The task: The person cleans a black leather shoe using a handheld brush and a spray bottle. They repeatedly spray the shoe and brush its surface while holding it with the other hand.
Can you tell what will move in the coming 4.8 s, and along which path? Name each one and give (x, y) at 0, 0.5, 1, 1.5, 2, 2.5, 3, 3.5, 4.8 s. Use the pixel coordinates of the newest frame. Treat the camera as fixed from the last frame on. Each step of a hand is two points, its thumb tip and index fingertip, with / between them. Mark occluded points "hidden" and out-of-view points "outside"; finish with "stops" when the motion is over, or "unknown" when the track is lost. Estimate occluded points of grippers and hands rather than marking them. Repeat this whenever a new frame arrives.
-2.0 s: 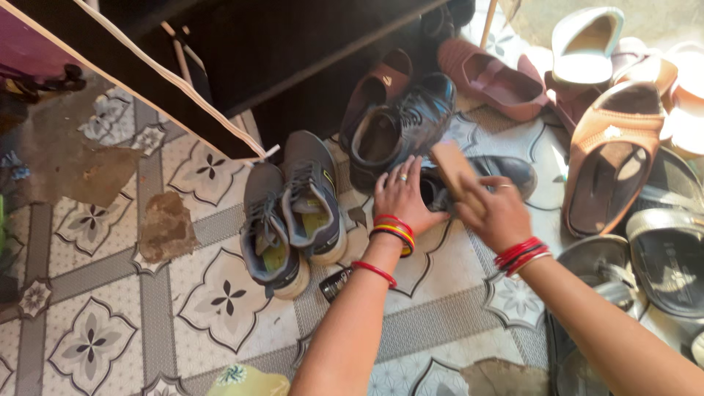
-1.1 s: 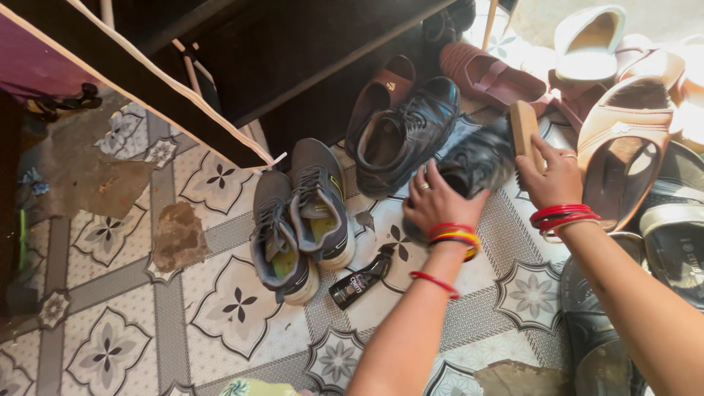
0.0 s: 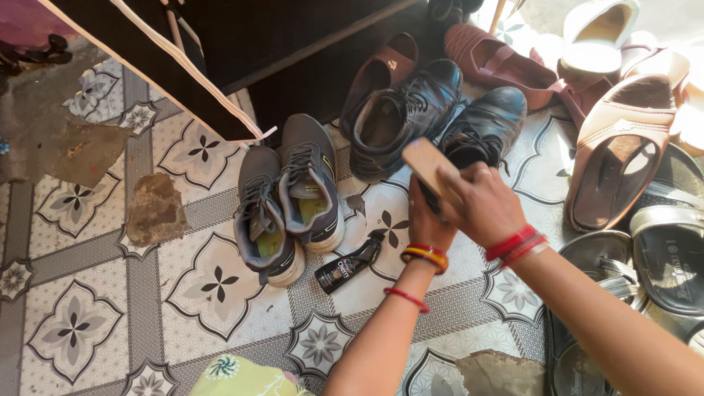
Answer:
black leather lace-up shoe: (475, 141) (479, 138) (479, 139) (480, 142) (469, 183) (478, 182) stops
wooden shoe brush: (436, 173) (426, 162) (428, 158) (437, 155) (550, 165) (531, 143) (492, 153) (453, 151) (495, 168)
left hand: (462, 208)/(419, 178) (453, 204)/(424, 181) (457, 207)/(421, 182) (463, 208)/(416, 178) (462, 243)/(415, 212) (452, 190)/(471, 169) (448, 190)/(468, 176) stops
right hand: (445, 204)/(441, 168) (434, 193)/(426, 164) (442, 184)/(429, 157) (453, 182)/(441, 150) (546, 190)/(559, 166) (532, 170)/(543, 149) (502, 179)/(498, 161) (463, 170)/(451, 150) (504, 188)/(495, 169)

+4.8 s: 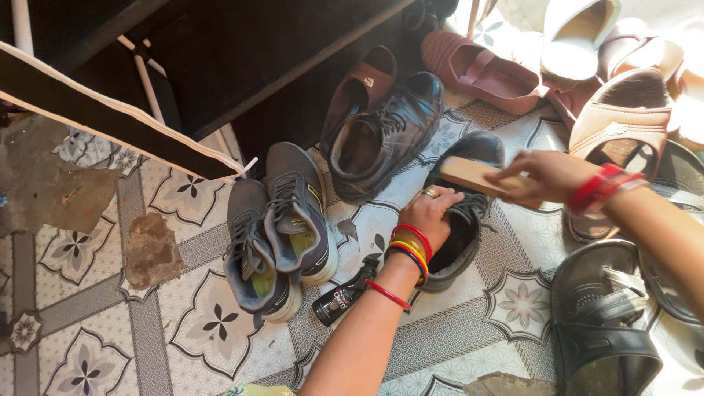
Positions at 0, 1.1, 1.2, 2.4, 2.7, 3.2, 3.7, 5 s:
black leather lace-up shoe: (460, 205) (447, 221) (447, 221) (456, 197) (455, 194) (459, 197) stops
wooden shoe brush: (486, 180) (519, 222) stops
black shoe polish bottle: (343, 295) (348, 289) (334, 290) (512, 181) (516, 179) (529, 170) stops
left hand: (441, 213)/(460, 196) (362, 270)/(355, 260) (365, 280)/(358, 261) (494, 205)/(471, 183) (488, 203)/(469, 182) (487, 206)/(469, 186) (488, 206)/(470, 184) (488, 203)/(469, 179)
right hand: (497, 202)/(487, 182) (385, 265)/(374, 242) (379, 273)/(369, 250) (513, 195)/(509, 160) (513, 178)/(514, 156) (522, 182)/(533, 149) (527, 176)/(531, 154) (517, 184)/(528, 144)

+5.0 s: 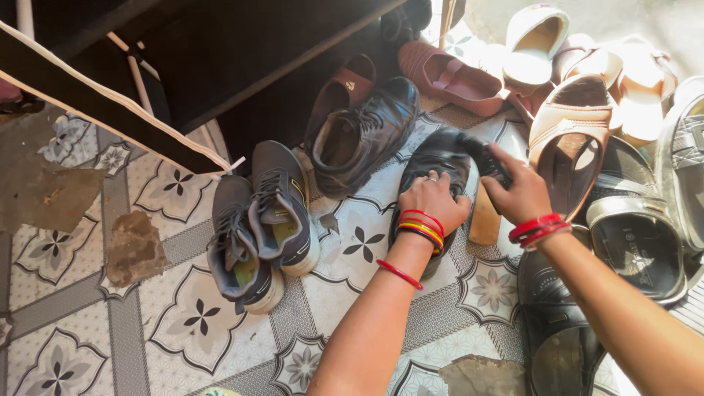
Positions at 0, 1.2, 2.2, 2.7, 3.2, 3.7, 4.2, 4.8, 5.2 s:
black shoe polish bottle: (488, 164) (480, 134) (485, 154) (489, 156) (486, 169) (479, 168) (489, 129) (501, 128) (495, 123)
right hand: (484, 180)/(492, 143) (486, 156)/(480, 121) (487, 158)/(494, 142) (489, 168)/(496, 151) (495, 184)/(486, 169) (489, 184)/(486, 167) (506, 142)/(472, 114) (496, 136)/(538, 111) (495, 127)/(517, 110)

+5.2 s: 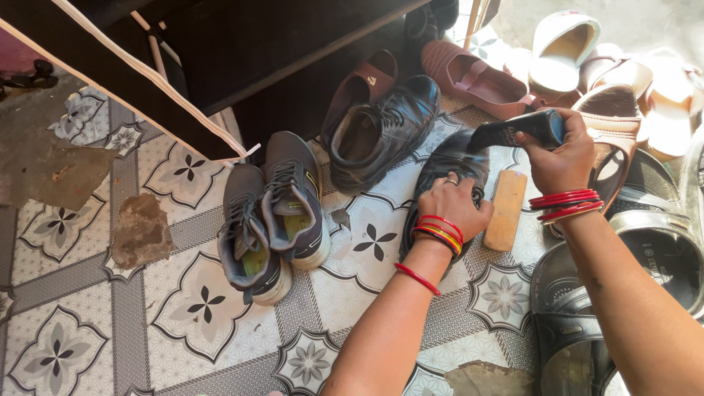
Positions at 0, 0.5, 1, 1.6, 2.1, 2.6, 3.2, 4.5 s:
black shoe polish bottle: (519, 131) (523, 122) (512, 140) (507, 138) (488, 137) (530, 146) (508, 149) (481, 146)
right hand: (519, 135)/(543, 119) (517, 130)/(547, 108) (512, 145)/(539, 130) (507, 143)/(533, 127) (487, 148)/(507, 123) (534, 153)/(558, 129) (512, 158)/(535, 138) (483, 156)/(498, 132)

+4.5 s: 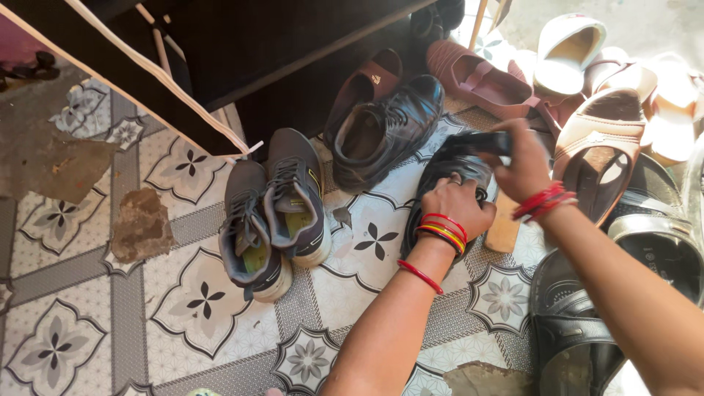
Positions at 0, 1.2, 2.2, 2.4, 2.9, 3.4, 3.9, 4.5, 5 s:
black leather lace-up shoe: (451, 194) (428, 211) (441, 203) stops
black shoe polish bottle: (482, 144) (559, 223) (515, 192) (509, 174) (522, 179) (520, 166) (513, 166) (505, 141) (488, 142)
left hand: (487, 202)/(471, 184) (429, 229)/(410, 230) (465, 229)/(452, 230) (467, 229)/(452, 229) stops
right hand: (483, 154)/(499, 130) (559, 229)/(598, 228) (515, 203)/(544, 192) (509, 185)/(535, 164) (523, 189)/(551, 170) (513, 179)/(539, 153) (516, 182)/(532, 152) (504, 156)/(520, 124) (490, 158)/(509, 131)

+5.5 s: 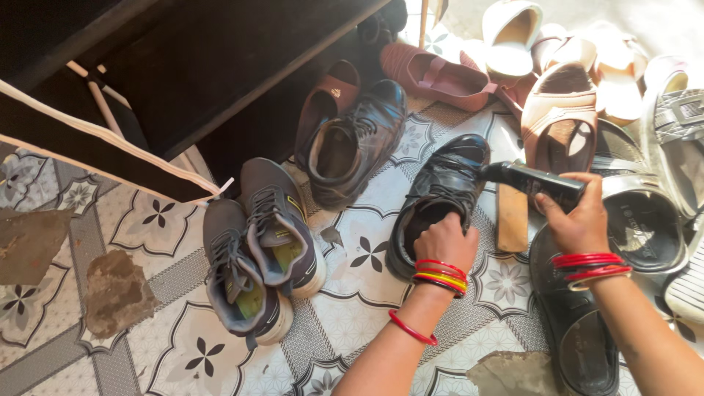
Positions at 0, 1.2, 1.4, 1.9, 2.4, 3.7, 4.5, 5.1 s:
black shoe polish bottle: (537, 184) (513, 167) (500, 119) (482, 103) (499, 118) (497, 221) (488, 179) (484, 211)
left hand: (471, 225)/(457, 230) (421, 200)/(424, 195) (421, 201)/(424, 196) (422, 200)/(424, 196) (419, 200)/(421, 194) (422, 198)/(424, 191) (413, 187)/(415, 209) (401, 184)/(410, 209)
right hand: (540, 196)/(568, 178) (515, 179)/(546, 164) (502, 129)/(532, 113) (483, 113)/(511, 90) (501, 132)/(531, 109) (505, 238)/(530, 216) (490, 192)/(518, 171) (489, 228)/(512, 205)

